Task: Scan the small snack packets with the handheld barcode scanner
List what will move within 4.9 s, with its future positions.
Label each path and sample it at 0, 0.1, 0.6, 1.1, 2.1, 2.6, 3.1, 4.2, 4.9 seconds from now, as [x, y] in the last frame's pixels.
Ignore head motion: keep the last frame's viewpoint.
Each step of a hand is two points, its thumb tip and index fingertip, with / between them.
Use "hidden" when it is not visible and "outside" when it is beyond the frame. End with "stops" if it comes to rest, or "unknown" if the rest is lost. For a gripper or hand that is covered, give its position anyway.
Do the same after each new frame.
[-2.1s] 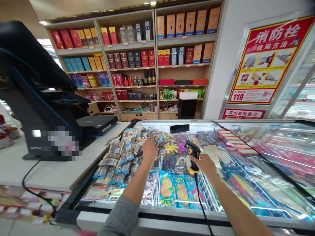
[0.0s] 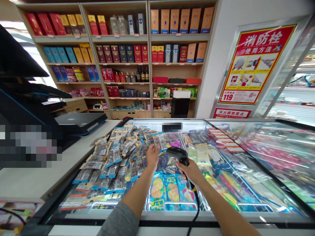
black and yellow barcode scanner: [181, 158] [181, 158] [182, 158] [231, 155] [222, 155] [172, 154] stops
small clear snack packet: [160, 142] [160, 142] [160, 142] [195, 136] hidden hidden hidden hidden hidden
left hand: [161, 145]/[159, 145] [161, 145]/[159, 145] [161, 145]/[158, 145] [200, 142]/[202, 142] [180, 139]/[181, 134] [154, 142]/[155, 144] [159, 147]/[157, 144] [155, 142]/[151, 145] [154, 143]/[151, 145]
right hand: [174, 162]/[179, 165] [174, 162]/[179, 165] [174, 161]/[179, 163] [227, 148]/[226, 152] [217, 148]/[219, 151] [168, 148]/[169, 150] [167, 149]/[168, 152] [168, 161]/[171, 162] [168, 163]/[172, 163]

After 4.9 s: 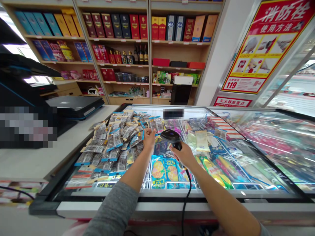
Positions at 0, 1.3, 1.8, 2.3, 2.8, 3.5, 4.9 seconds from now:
black and yellow barcode scanner: [174, 140] hidden [232, 140] [160, 139] [149, 144] [184, 137] [202, 143]
small clear snack packet: [156, 127] [218, 129] hidden hidden hidden hidden hidden
small clear snack packet: hidden hidden hidden [127, 128] [125, 131] [165, 128] [168, 128]
left hand: [154, 129]/[151, 131] [216, 129]/[214, 128] [188, 122]/[190, 121] [126, 130]/[125, 129] [126, 135]/[121, 133] [169, 132]/[164, 130] [170, 133]/[168, 128]

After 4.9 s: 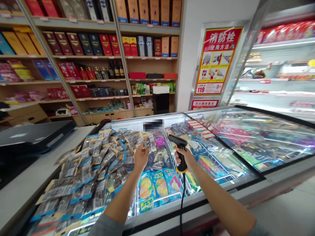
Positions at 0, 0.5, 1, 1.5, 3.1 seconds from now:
black and yellow barcode scanner: [181, 151] [210, 142] [208, 141] [190, 144] [156, 153]
small clear snack packet: [149, 142] [195, 130] [196, 130] hidden hidden
left hand: [152, 147]/[150, 142] [191, 130]/[188, 126] [194, 132]/[194, 129] [141, 145]/[144, 142] unknown
right hand: [176, 148]/[176, 148] [208, 138]/[206, 139] [207, 136]/[205, 139] [187, 142]/[187, 143] [149, 157]/[154, 158]

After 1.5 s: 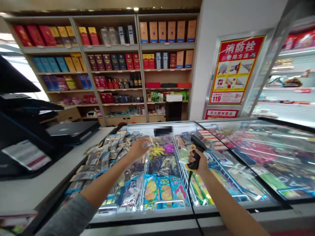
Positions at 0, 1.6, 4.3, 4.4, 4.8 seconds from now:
black and yellow barcode scanner: [196, 151] [162, 156] [167, 158] [167, 158] [196, 150]
small clear snack packet: hidden hidden [152, 144] [152, 144] [168, 141]
right hand: [193, 149]/[194, 150] [155, 158]/[160, 161] [164, 164]/[166, 166] [164, 164]/[166, 166] [191, 147]/[193, 149]

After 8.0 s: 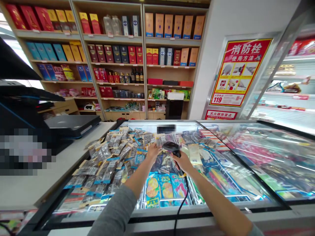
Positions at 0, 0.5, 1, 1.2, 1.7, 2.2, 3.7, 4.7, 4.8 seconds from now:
black and yellow barcode scanner: [174, 151] [176, 155] [179, 154] [189, 151] [209, 146] [208, 147] [176, 154] [210, 144] [213, 144]
small clear snack packet: [160, 141] [160, 141] [161, 141] [167, 144] [198, 136] hidden hidden hidden hidden
small clear snack packet: hidden hidden hidden hidden hidden hidden [158, 142] [193, 135] [202, 134]
left hand: [163, 145]/[160, 144] [161, 144]/[160, 142] [161, 144]/[160, 142] [166, 147]/[165, 147] [197, 137]/[197, 135] [189, 141]/[191, 138] [156, 146]/[155, 146] [189, 136]/[188, 133] [198, 135]/[197, 131]
right hand: [170, 155]/[173, 156] [173, 161]/[176, 163] [174, 157]/[177, 159] [185, 149]/[186, 151] [209, 140]/[208, 145] [205, 142]/[205, 145] [172, 159]/[174, 162] [210, 141]/[208, 142] [213, 140]/[211, 142]

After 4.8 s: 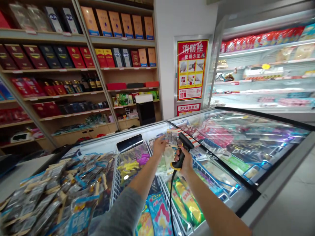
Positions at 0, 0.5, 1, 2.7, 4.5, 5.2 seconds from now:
black and yellow barcode scanner: [182, 150] [181, 151] [144, 179] [137, 181] [180, 150] [176, 154]
small clear snack packet: hidden hidden hidden [114, 168] [171, 139] hidden
left hand: [167, 141]/[166, 135] [165, 143]/[168, 140] [72, 199]/[83, 186] [114, 174]/[113, 171] [170, 139]/[170, 135] [147, 156]/[151, 151]
right hand: [180, 146]/[180, 147] [180, 144]/[180, 148] [137, 178]/[141, 176] [130, 194]/[135, 193] [178, 144]/[180, 149] [172, 150]/[175, 153]

